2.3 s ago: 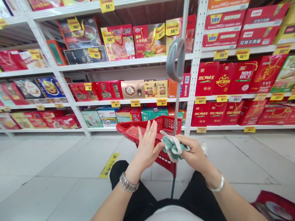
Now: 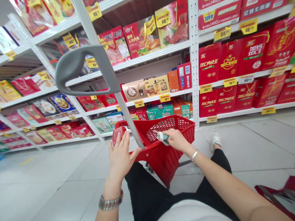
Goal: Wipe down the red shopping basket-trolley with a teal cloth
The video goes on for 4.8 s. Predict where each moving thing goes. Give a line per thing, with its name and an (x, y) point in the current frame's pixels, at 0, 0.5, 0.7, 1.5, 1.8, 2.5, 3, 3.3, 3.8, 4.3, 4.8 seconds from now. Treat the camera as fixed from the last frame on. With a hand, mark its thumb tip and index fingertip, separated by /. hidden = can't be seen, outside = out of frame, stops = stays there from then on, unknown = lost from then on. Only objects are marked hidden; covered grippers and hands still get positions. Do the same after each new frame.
red shopping basket-trolley: (157, 146) (156, 144) (155, 144) (154, 145) (154, 144) (160, 144) (161, 142) (163, 142) (162, 142) (158, 143) (159, 142)
teal cloth: (162, 136) (172, 133) (170, 133) (170, 133) (175, 131) (180, 138) (182, 137) (181, 137) (176, 138) (160, 141) (178, 136)
left hand: (136, 146)/(129, 132) (131, 145)/(126, 132) (127, 144)/(124, 132) (127, 143)/(124, 133) (125, 141)/(123, 132) (119, 136)/(123, 132) (147, 156)/(149, 144) (159, 135)/(155, 126) (156, 137)/(149, 126) (154, 138)/(147, 128) (154, 138)/(145, 130)
right hand: (168, 138)/(161, 137) (176, 135)/(172, 136) (173, 135)/(171, 137) (174, 135)/(170, 134) (179, 132)/(175, 132) (185, 141)/(179, 137) (187, 140)/(180, 136) (187, 141)/(181, 136) (181, 140)/(174, 135) (165, 143)/(160, 140) (183, 139)/(177, 136)

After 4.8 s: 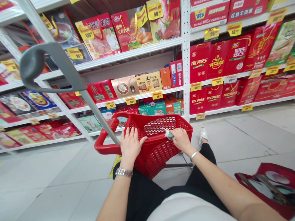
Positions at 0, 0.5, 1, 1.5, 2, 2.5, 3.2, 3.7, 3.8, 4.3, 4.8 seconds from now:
red shopping basket-trolley: (150, 140) (150, 140) (149, 139) (148, 139) (147, 140) (144, 138) (147, 138) (144, 131) (144, 129) (143, 123) (144, 122)
teal cloth: (169, 134) (185, 127) (150, 141) (156, 137) (174, 128) (167, 124) (165, 129) (176, 124) (175, 124) (169, 128) (141, 129)
left hand: (145, 136)/(136, 128) (144, 136)/(135, 129) (143, 137)/(136, 130) (144, 136)/(137, 129) (143, 136)/(136, 130) (144, 136)/(137, 130) (144, 135)/(138, 128) (138, 127)/(133, 124) (138, 125)/(133, 123) (133, 121)/(131, 120) (132, 120)/(131, 116)
right hand: (173, 136)/(168, 133) (187, 128)/(185, 126) (154, 141)/(147, 138) (161, 139)/(156, 135) (177, 130)/(173, 127) (172, 126)/(167, 124) (168, 130)/(166, 130) (177, 124)/(176, 124) (177, 124)/(175, 125) (173, 129)/(168, 126) (146, 130)/(142, 126)

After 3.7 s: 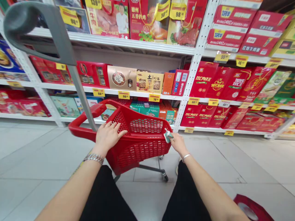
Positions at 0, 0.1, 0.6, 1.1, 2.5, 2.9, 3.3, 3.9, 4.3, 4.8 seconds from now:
red shopping basket-trolley: (131, 136) (131, 134) (133, 126) (133, 124) (139, 124) (139, 127) (138, 125) (139, 125) (139, 125) (141, 121)
teal cloth: (168, 136) (167, 136) (160, 139) (129, 133) (140, 151) (160, 146) (148, 154) (150, 150) (140, 153) (145, 148)
left hand: (125, 130)/(121, 125) (125, 128)/(121, 124) (121, 120)/(120, 118) (120, 120)/(121, 114) (140, 130)/(137, 124) (139, 133)/(135, 125) (140, 143)/(137, 133) (134, 142)/(131, 131) (131, 141)/(126, 132) (134, 139)/(131, 130)
right hand: (170, 137)/(167, 136) (169, 137)/(167, 137) (164, 141)/(159, 137) (134, 135)/(130, 129) (147, 155)/(139, 148) (168, 146)/(159, 142) (152, 156)/(144, 150) (156, 153)/(148, 146) (143, 154)/(137, 150) (147, 150)/(142, 146)

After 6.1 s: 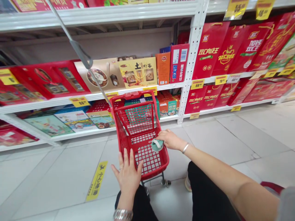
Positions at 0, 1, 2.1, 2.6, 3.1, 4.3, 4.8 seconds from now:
red shopping basket-trolley: (140, 134) (147, 139) (156, 140) (157, 141) (161, 136) (154, 138) (141, 141)
teal cloth: (157, 144) (147, 166) (170, 154) (204, 124) (162, 159) (188, 135) (166, 171)
left hand: (139, 160)/(131, 150) (124, 159)/(117, 150) (130, 158)/(125, 150) (133, 157)/(128, 149) (136, 158)/(131, 149) (120, 148)/(115, 142) (154, 142)/(150, 129)
right hand: (162, 141)/(156, 142) (153, 166)/(146, 163) (177, 154)/(168, 148) (216, 127)/(203, 120) (170, 156)/(158, 153) (198, 133)/(188, 128) (177, 166)/(164, 161)

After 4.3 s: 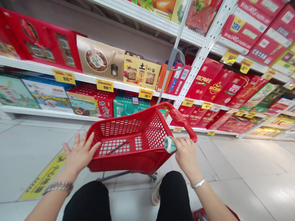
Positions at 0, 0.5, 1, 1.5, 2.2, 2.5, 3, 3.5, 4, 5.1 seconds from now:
red shopping basket-trolley: (136, 140) (123, 139) (117, 146) (115, 146) (111, 151) (111, 150) (112, 150) (114, 144) (118, 136) (120, 137)
teal cloth: (170, 145) (141, 175) (184, 152) (140, 172) (159, 165) (139, 178) (163, 169) (129, 195) (135, 161) (129, 166)
left hand: (95, 141)/(92, 133) (136, 143)/(135, 130) (140, 148)/(136, 134) (130, 151)/(131, 136) (132, 153)/(130, 137) (131, 154)/(129, 138) (130, 152)/(129, 136) (102, 149)/(98, 128) (132, 170)/(116, 135) (128, 190)/(108, 138)
right hand: (179, 146)/(171, 139) (153, 172)/(141, 165) (198, 159)/(185, 146) (143, 170)/(139, 167) (174, 165)/(158, 157) (147, 174)/(140, 171) (176, 165)/(161, 166) (147, 180)/(125, 182) (149, 156)/(132, 153) (142, 163)/(127, 156)

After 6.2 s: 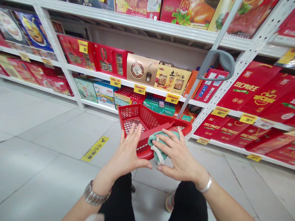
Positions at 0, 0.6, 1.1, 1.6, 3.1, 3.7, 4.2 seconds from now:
red shopping basket-trolley: (150, 128) (147, 127) (139, 124) (140, 124) (140, 128) (143, 130) (146, 133)
teal cloth: (160, 145) (165, 135) (153, 135) (153, 136) (152, 138) (171, 128) (163, 144)
left hand: (151, 166)/(141, 125) (150, 161)/(141, 123) (149, 156)/(141, 124) (149, 157)/(139, 124) (142, 163)/(136, 127) (140, 161)/(136, 126) (138, 145)/(134, 123)
right hand: (156, 167)/(152, 145) (164, 139)/(164, 130) (159, 138)/(152, 132) (154, 147)/(148, 133) (161, 143)/(146, 135) (175, 129)/(166, 125) (170, 150)/(160, 137)

